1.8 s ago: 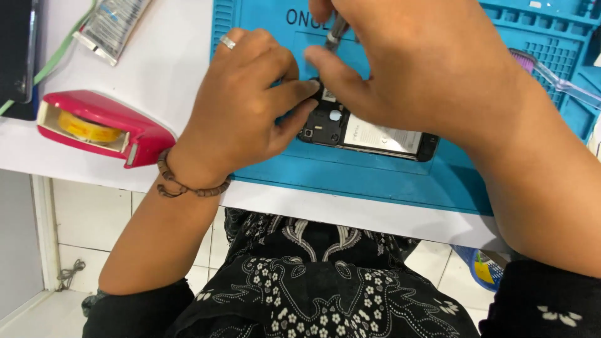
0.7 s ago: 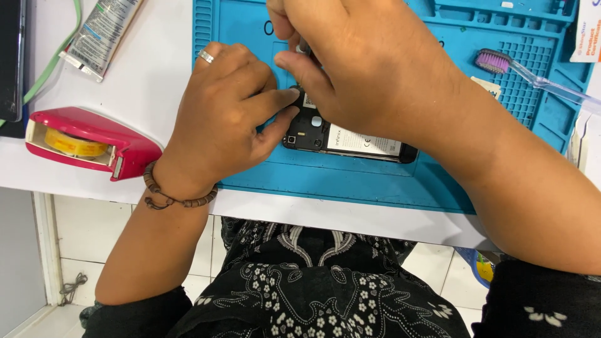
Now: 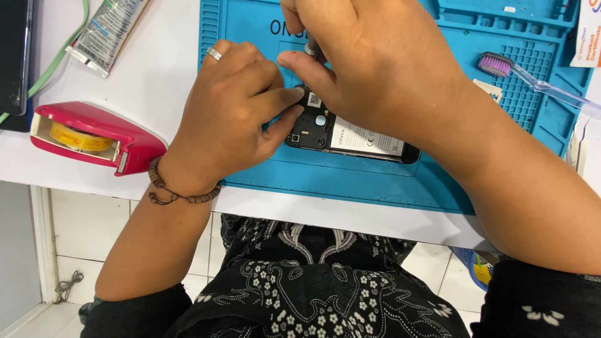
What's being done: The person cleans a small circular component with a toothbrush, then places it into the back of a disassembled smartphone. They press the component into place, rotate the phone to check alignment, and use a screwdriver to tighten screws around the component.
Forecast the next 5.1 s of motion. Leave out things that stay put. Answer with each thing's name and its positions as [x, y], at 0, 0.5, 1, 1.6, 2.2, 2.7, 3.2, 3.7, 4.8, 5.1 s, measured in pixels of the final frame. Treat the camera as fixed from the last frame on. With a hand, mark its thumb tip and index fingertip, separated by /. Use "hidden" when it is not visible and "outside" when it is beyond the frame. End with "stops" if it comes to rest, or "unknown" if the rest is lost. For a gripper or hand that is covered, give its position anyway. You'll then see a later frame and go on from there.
gray precision screwdriver: [312, 47] [304, 53] [307, 52] [306, 59] [307, 62] [314, 49] [305, 64] [308, 61] [314, 49] [312, 51]
left hand: [301, 97]/[295, 94] [300, 98]/[297, 94] [301, 97]/[297, 93] [299, 98]/[293, 95] [302, 96]/[292, 96] [300, 96]/[296, 89] [297, 97]/[283, 95] [299, 97]/[293, 95] [300, 98]/[296, 93] [300, 98]/[291, 96]
right hand: [292, 53]/[305, 30] [305, 62]/[297, 41] [304, 59]/[298, 37] [299, 45]/[295, 37] [279, 41]/[297, 33] [287, 56]/[311, 33] [274, 64]/[298, 40] [291, 46]/[300, 38] [293, 50]/[308, 38] [299, 60]/[308, 43]

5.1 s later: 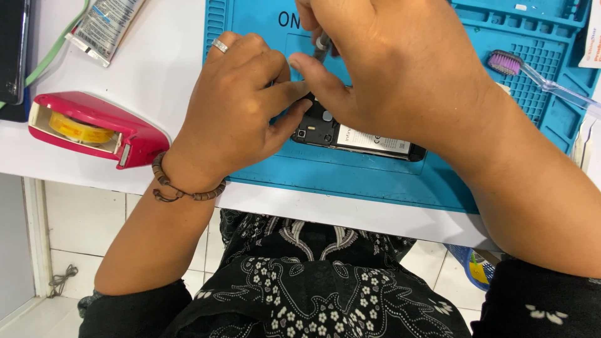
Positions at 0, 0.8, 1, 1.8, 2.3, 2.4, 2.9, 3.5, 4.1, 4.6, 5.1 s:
right hand: [308, 51]/[320, 33] [298, 41]/[333, 35] [313, 49]/[320, 34] [302, 53]/[323, 37] [316, 46]/[310, 32] [297, 37]/[322, 31] [296, 33]/[330, 35] [304, 54]/[318, 37] [311, 39]/[311, 35] [303, 34]/[323, 38] [289, 42]/[328, 30]

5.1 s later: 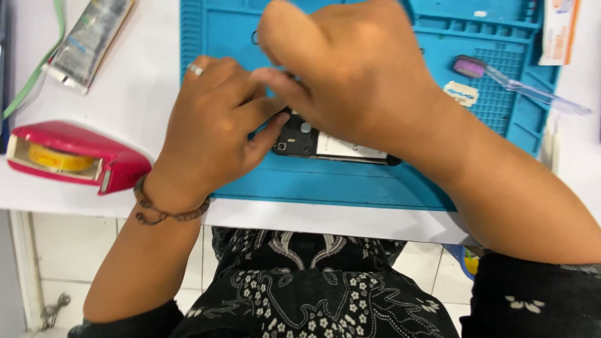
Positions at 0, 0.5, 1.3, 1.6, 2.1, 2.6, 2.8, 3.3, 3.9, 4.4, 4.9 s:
left hand: [285, 107]/[279, 101] [287, 109]/[272, 121] [273, 110]/[275, 105] [278, 113]/[282, 103] [277, 114]/[276, 106] [275, 114]/[276, 106] [276, 116]/[273, 108] [276, 115]/[272, 108] [274, 116]/[276, 107] [274, 118]/[269, 111] [282, 116]/[283, 108]
right hand: [260, 62]/[295, 50] [258, 61]/[289, 57] [283, 74]/[277, 62] [279, 71]/[284, 61] [279, 71]/[278, 58] [282, 75]/[276, 60] [285, 71]/[281, 62] [274, 78]/[276, 61] [281, 70]/[284, 58] [283, 69]/[287, 61] [297, 78]/[291, 63]

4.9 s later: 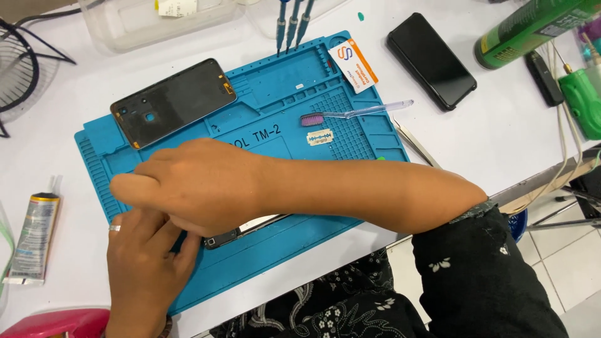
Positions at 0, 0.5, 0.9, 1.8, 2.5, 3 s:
gray precision screwdriver: hidden hidden hidden [166, 188] [213, 59] [241, 100]
right hand: [173, 198]/[153, 198] [166, 192]/[155, 185] [159, 194]/[154, 187] [161, 193]/[155, 185] [205, 38]/[209, 22] [230, 100]/[238, 87]

